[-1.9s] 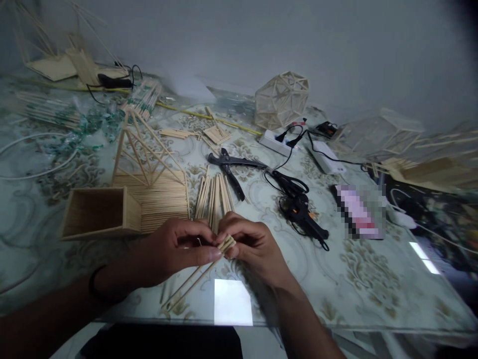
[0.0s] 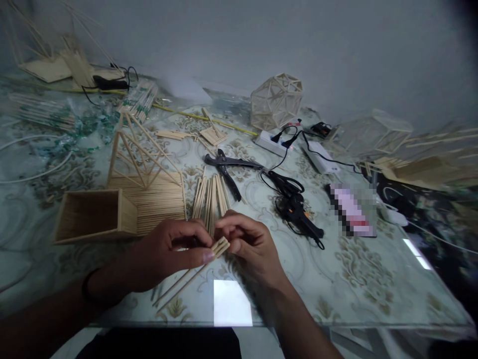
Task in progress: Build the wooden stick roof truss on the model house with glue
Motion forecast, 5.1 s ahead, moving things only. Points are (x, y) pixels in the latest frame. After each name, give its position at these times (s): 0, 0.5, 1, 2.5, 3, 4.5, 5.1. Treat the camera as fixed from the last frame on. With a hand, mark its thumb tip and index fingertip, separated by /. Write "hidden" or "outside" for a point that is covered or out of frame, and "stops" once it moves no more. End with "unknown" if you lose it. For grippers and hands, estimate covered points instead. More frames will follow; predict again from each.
glued pair of long wooden sticks: (193, 272) (187, 260) (195, 259) (199, 254) (192, 253) (185, 264) (183, 264)
left hand: (215, 256)/(209, 259) (210, 233)/(202, 243) (205, 224)/(202, 233) (210, 226)/(203, 236) (206, 223)/(200, 232) (210, 240)/(205, 249) (209, 238)/(200, 249)
right hand: (226, 247)/(215, 225) (249, 219)/(254, 228) (241, 207)/(237, 219) (226, 235)/(226, 240) (247, 212)/(246, 230) (234, 213)/(233, 219) (260, 194)/(271, 214)

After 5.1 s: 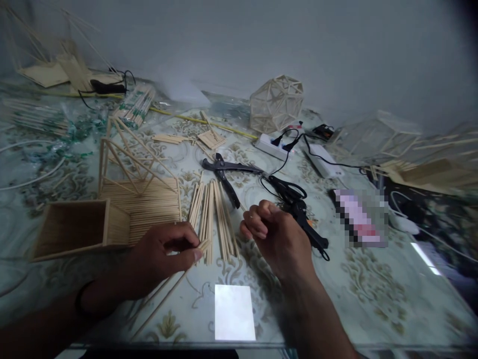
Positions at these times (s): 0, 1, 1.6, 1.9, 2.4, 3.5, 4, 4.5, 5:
right hand: (258, 204)/(270, 226) (285, 213)/(275, 223) (278, 202)/(285, 196) (281, 183)/(282, 193) (288, 183)/(282, 173) (193, 252)/(202, 255) (190, 248)/(200, 251) (190, 253)/(200, 252) (195, 243)/(205, 245)

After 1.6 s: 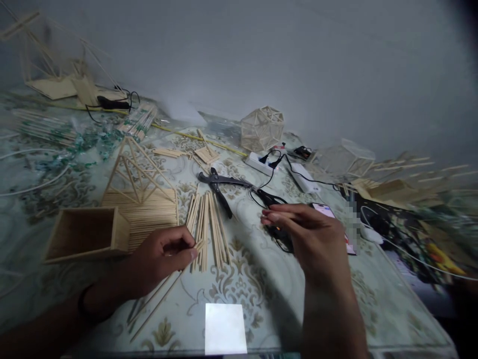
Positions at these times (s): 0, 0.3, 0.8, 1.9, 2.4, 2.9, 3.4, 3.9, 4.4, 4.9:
glued pair of long wooden sticks: (170, 281) (170, 281) (171, 282) (173, 283) (171, 284) (175, 287) (176, 279) (181, 272) (178, 275) (182, 270)
left hand: (199, 252)/(186, 261) (199, 252)/(187, 261) (200, 253)/(187, 262) (201, 255)/(191, 266) (198, 252)/(189, 264) (200, 254)/(191, 266) (202, 250)/(195, 261) (203, 247)/(203, 257) (195, 238)/(198, 241) (179, 229)/(170, 258)
right hand: (265, 212)/(271, 207) (268, 196)/(269, 205) (274, 196)/(269, 187) (195, 254)/(202, 258) (192, 251)/(199, 255) (192, 255)/(200, 255) (196, 247)/(203, 249) (203, 236)/(208, 242) (197, 242)/(204, 245) (200, 233)/(210, 243)

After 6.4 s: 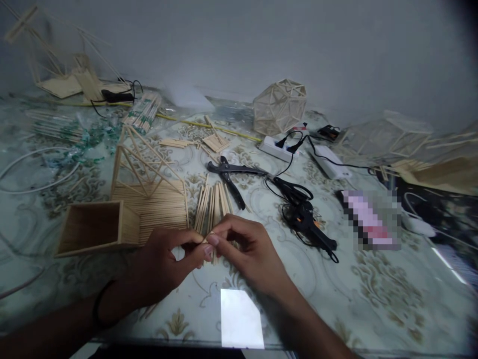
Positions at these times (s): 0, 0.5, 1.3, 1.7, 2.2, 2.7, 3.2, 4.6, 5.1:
glued pair of long wooden sticks: (176, 276) (176, 274) (177, 285) (178, 297) (187, 276) (190, 269) (189, 277) (189, 267) (189, 270)
left hand: (208, 245)/(205, 262) (208, 244)/(203, 266) (213, 262)/(206, 279) (213, 272)/(208, 289) (209, 240)/(204, 263) (211, 249)/(209, 257) (213, 250)/(210, 258) (212, 242)/(202, 248) (213, 246)/(203, 248)
right hand: (204, 236)/(210, 246) (204, 235)/(221, 247) (216, 255)/(208, 235) (211, 270)/(204, 261) (207, 251)/(213, 246) (215, 240)/(211, 242) (213, 236)/(210, 239) (215, 237)/(213, 244) (211, 246)/(216, 253)

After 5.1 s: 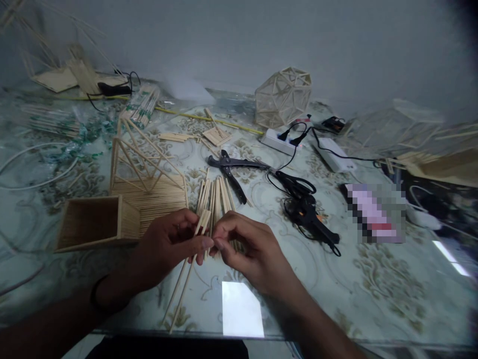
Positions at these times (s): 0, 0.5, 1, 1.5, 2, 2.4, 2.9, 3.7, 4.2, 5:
glued pair of long wooden sticks: (189, 264) (196, 266) (189, 273) (186, 289) (185, 290) (235, 216) (246, 208) (242, 208) (243, 210) (249, 210)
left hand: (213, 241)/(203, 243) (204, 220)/(204, 240) (210, 234)/(214, 255) (217, 252)/(211, 280) (219, 249)/(213, 278) (210, 236)/(208, 254) (196, 215)/(196, 226) (192, 211)/(194, 207) (190, 210)/(191, 210) (185, 206)/(189, 206)
right hand: (211, 240)/(216, 248) (286, 189)/(281, 216) (269, 189)/(263, 191) (201, 242)/(205, 248) (207, 236)/(202, 247) (284, 185)/(281, 186) (295, 199)/(288, 199) (297, 202)/(292, 204) (304, 203)/(299, 208) (299, 214)/(302, 206)

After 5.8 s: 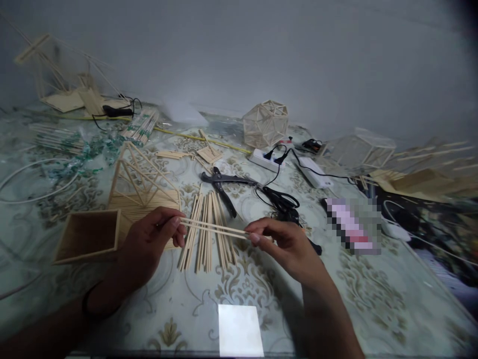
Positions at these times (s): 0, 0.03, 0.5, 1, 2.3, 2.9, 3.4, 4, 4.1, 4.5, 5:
glued pair of long wooden sticks: (220, 229) (220, 229) (215, 256) (232, 224) (242, 239) (240, 230) (228, 234) (233, 295) (232, 295) (231, 296) (226, 284)
short wooden stick piece: hidden hidden hidden hidden hidden hidden hidden (241, 156) (238, 154) (231, 160) (219, 206)
left hand: (183, 219)/(185, 221) (184, 219)/(185, 221) (191, 228)/(192, 231) (207, 259)/(203, 275) (206, 270)/(201, 269) (198, 251)/(194, 265) (198, 279)/(192, 285) (185, 299)/(186, 300) (186, 301)/(186, 301) (189, 301)/(186, 301) (190, 280)/(182, 285)
right hand: (246, 233)/(244, 235) (245, 234)/(243, 236) (220, 273)/(226, 275) (216, 237)/(218, 242) (215, 252)/(210, 252) (219, 251)/(211, 240) (252, 175)/(228, 196) (234, 161)/(237, 156) (230, 159)/(233, 154) (226, 156)/(230, 151) (220, 208)/(218, 211)

